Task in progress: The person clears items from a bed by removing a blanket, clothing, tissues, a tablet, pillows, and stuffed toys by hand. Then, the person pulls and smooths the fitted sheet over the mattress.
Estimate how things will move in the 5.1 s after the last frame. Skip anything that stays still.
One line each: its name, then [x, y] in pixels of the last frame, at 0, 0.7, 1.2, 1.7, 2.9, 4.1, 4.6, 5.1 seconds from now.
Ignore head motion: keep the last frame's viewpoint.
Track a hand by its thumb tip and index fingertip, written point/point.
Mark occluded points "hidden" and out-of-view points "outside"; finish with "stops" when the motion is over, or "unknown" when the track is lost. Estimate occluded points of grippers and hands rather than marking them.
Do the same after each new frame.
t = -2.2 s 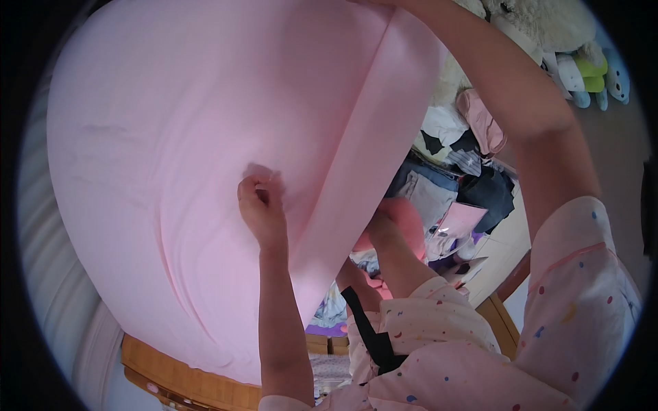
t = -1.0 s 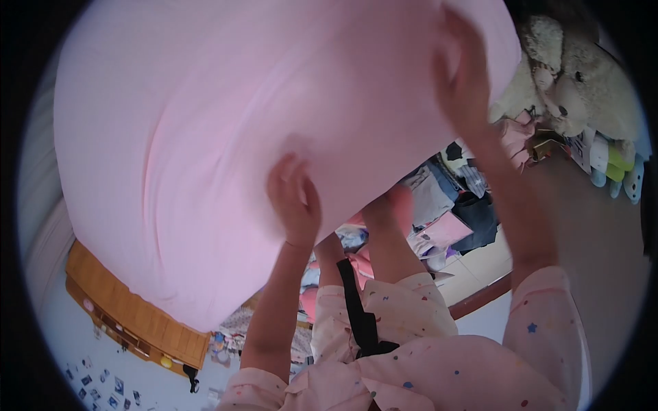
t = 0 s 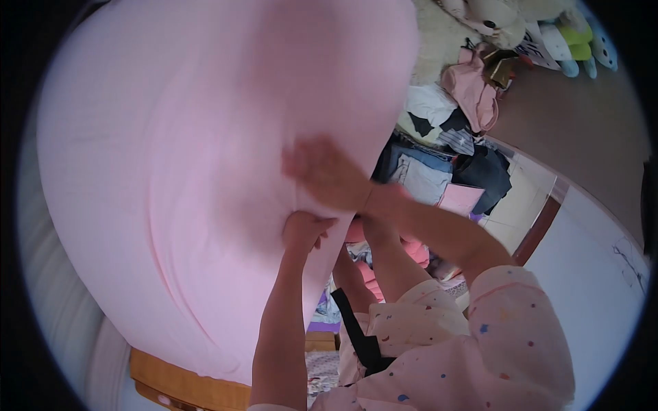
pink fitted sheet: [200, 159] [216, 126] [202, 239] [207, 306] [223, 327] [224, 272] [224, 272] [230, 266]
left hand: [338, 217]/[325, 233] [338, 214]/[325, 230] [327, 213]/[321, 218] [268, 328]/[256, 325] [224, 354]/[221, 354] [349, 357]/[346, 351] [360, 342]/[354, 337] [324, 297]/[318, 297]
right hand: [315, 169]/[294, 150] outside [227, 251]/[231, 256] [211, 223]/[226, 235] [212, 216]/[224, 228] [489, 276]/[490, 280] [450, 272]/[447, 274] [355, 236]/[352, 225]

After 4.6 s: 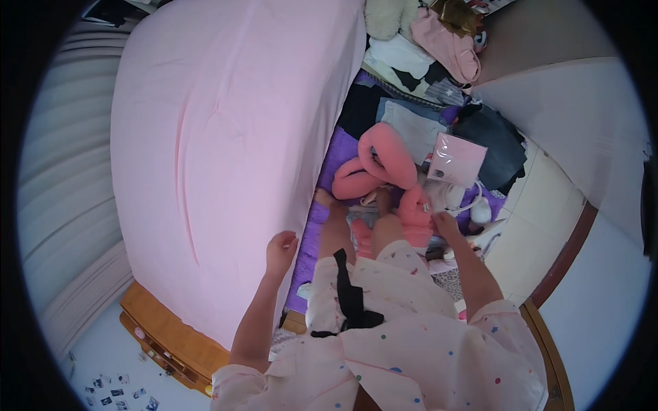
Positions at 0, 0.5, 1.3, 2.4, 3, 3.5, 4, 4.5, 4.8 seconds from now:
pink fitted sheet: [221, 154] [222, 146] [237, 126] [285, 65] [266, 60] [272, 45] [264, 44] [273, 47] [271, 61]
left hand: [299, 235]/[296, 229] [284, 188]/[277, 183] [295, 186]/[291, 187] [297, 70]/[287, 58] [296, 68]/[286, 57] [295, 67]/[285, 54] [292, 67]/[284, 54] [295, 68]/[285, 55] [298, 69]/[287, 57]
right hand: [437, 208]/[435, 214] [315, 127]/[320, 126] [329, 127]/[334, 129] [355, 79]/[361, 82] [344, 70]/[346, 75] [350, 24]/[354, 25] [347, 4]/[346, 4] [368, 52]/[366, 55] [354, 75]/[352, 84]

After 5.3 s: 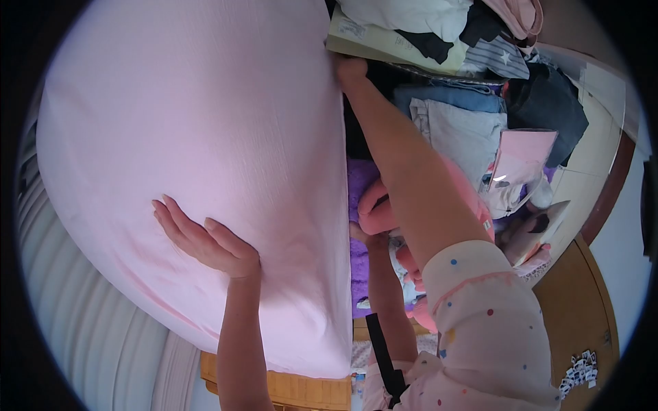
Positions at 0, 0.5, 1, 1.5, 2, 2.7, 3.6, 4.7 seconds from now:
pink fitted sheet: [175, 164] [202, 198] [157, 258] [121, 259] [143, 248] [137, 254] [98, 219] [207, 349]
left hand: [206, 216]/[168, 194] [217, 221]/[177, 198] [201, 230]/[160, 211] [195, 230]/[154, 211] [283, 283]/[270, 287] [234, 294]/[201, 278] [182, 210]/[142, 187] [270, 311]/[231, 306]
right hand: [332, 45]/[336, 42] [330, 146]/[323, 155] [373, 129]/[371, 129] outside outside unknown

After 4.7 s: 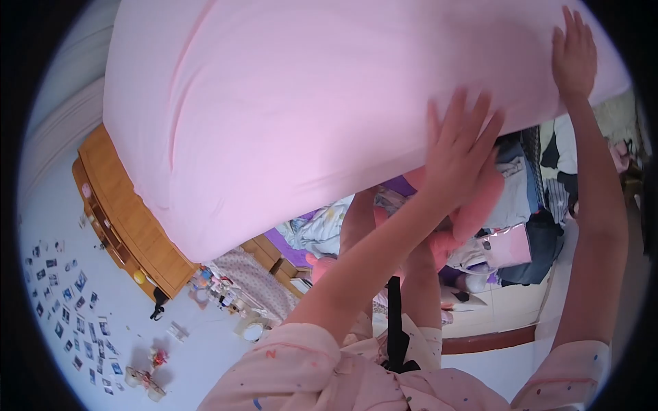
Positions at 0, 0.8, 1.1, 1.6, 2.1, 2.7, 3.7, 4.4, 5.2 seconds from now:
pink fitted sheet: [288, 72] [231, 96] [235, 73] [223, 70] [238, 66] [221, 87] [163, 182] [170, 198] [173, 190]
left hand: [487, 147]/[495, 110] [292, 163]/[283, 134] [265, 124]/[258, 96] [205, 122]/[193, 108] [225, 123]/[214, 106] [227, 124]/[217, 107] [220, 203]/[207, 188] [177, 216]/[173, 217] [181, 229]/[180, 234]
right hand: [559, 26]/[565, 7] [329, 7]/outside [342, 3]/outside [342, 3]/outside outside [224, 33]/[213, 21] [173, 157]/[179, 164] [176, 150]/[181, 159] [150, 178]/[147, 174]

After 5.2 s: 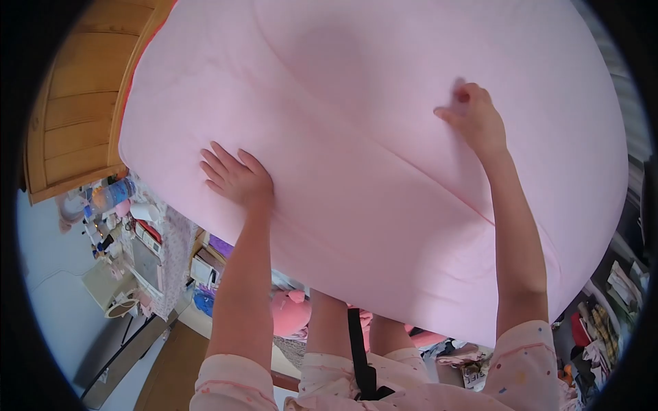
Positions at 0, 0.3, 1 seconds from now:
pink fitted sheet: [380, 128] [362, 122] [343, 119]
left hand: [242, 148]/[213, 141] [241, 146]/[212, 140] [227, 148]/[210, 131]
right hand: [454, 101]/[466, 95] [437, 100]/[446, 96] [434, 97]/[445, 94]

